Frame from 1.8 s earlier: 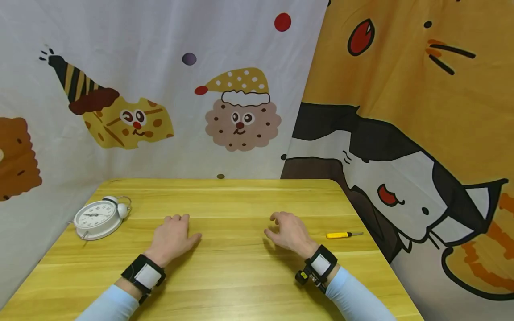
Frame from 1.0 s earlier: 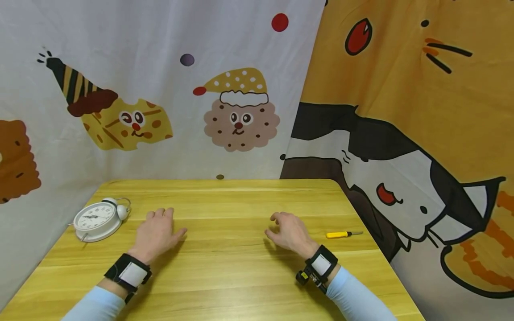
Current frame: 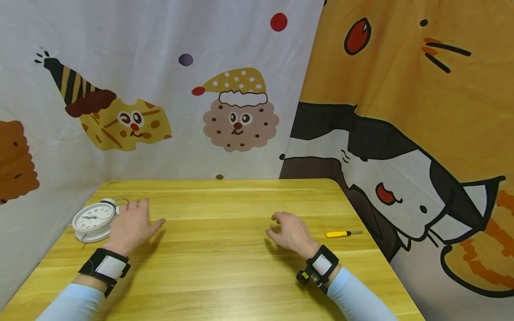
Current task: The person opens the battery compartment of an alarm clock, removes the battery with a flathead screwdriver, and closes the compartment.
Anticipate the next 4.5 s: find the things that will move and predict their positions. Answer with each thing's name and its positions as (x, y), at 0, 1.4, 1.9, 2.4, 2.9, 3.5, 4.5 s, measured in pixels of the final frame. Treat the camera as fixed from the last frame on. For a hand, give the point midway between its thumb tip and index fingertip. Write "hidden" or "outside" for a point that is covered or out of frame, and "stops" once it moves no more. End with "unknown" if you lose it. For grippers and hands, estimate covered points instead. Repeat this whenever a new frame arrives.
left hand: (154, 212) (118, 213) (108, 214) stops

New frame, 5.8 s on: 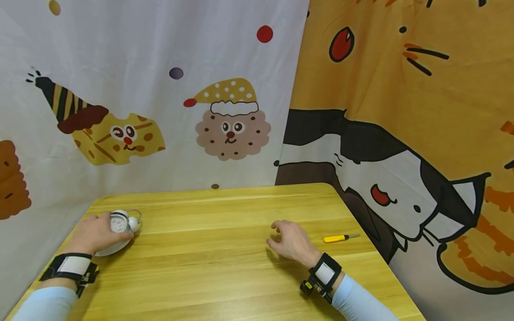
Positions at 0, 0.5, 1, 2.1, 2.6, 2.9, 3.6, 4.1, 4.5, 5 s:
white twin-bell alarm clock: (112, 233) (122, 230) (132, 228) (150, 227) (160, 228) (165, 228) (176, 229) (186, 229) (192, 230) (198, 233)
left hand: (119, 228) (129, 225) (139, 223) (158, 223) (169, 224) (173, 225) (186, 226) (196, 227) (202, 229) (208, 233)

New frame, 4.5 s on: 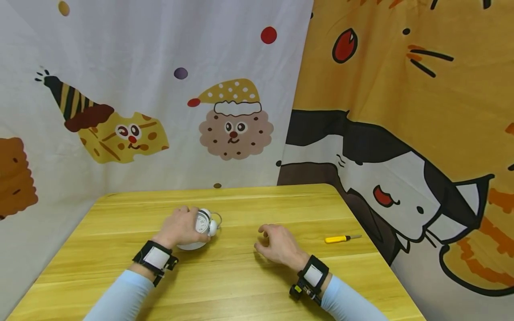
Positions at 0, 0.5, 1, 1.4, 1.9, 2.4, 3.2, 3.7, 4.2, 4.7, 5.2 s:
white twin-bell alarm clock: (194, 228) (201, 231) (207, 233) (211, 233) (213, 232) (216, 233) (217, 235) stops
left hand: (205, 228) (210, 232) (217, 233) (220, 233) (222, 231) (224, 231) (224, 231) (221, 229) (216, 230) stops
right hand: (259, 240) (257, 243) (255, 243) (253, 243) (251, 243) (248, 243) (240, 246) (239, 247) (236, 248) (234, 247) (233, 241)

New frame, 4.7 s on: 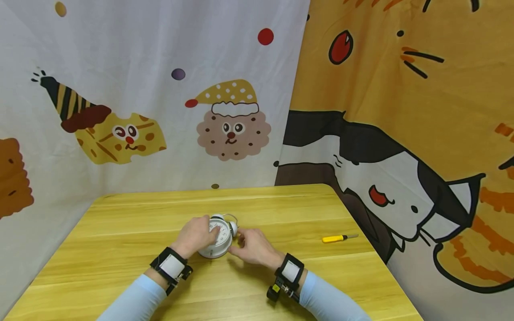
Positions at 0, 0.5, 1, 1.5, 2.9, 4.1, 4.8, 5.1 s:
white twin-bell alarm clock: (215, 237) (218, 237) (222, 238) (228, 240) (234, 239) stops
left hand: (215, 230) (214, 231) (217, 235) (225, 240) (233, 239) (227, 249) stops
right hand: (232, 247) (231, 241) (233, 240) (240, 239) (249, 232) (246, 248) stops

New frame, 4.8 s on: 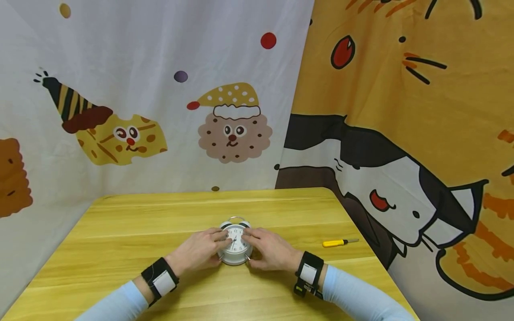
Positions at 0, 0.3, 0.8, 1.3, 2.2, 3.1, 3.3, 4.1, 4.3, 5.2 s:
white twin-bell alarm clock: (234, 243) (235, 243) (237, 242) (236, 243) (236, 243) (236, 236) (236, 236) (236, 234) stops
left hand: (227, 252) (228, 252) (232, 249) (233, 245) (232, 248) (229, 238) (231, 237) (232, 232) (233, 231) (234, 223)
right hand: (247, 251) (246, 251) (248, 246) (245, 244) (247, 247) (248, 240) (248, 240) (248, 234) (247, 233) (250, 225)

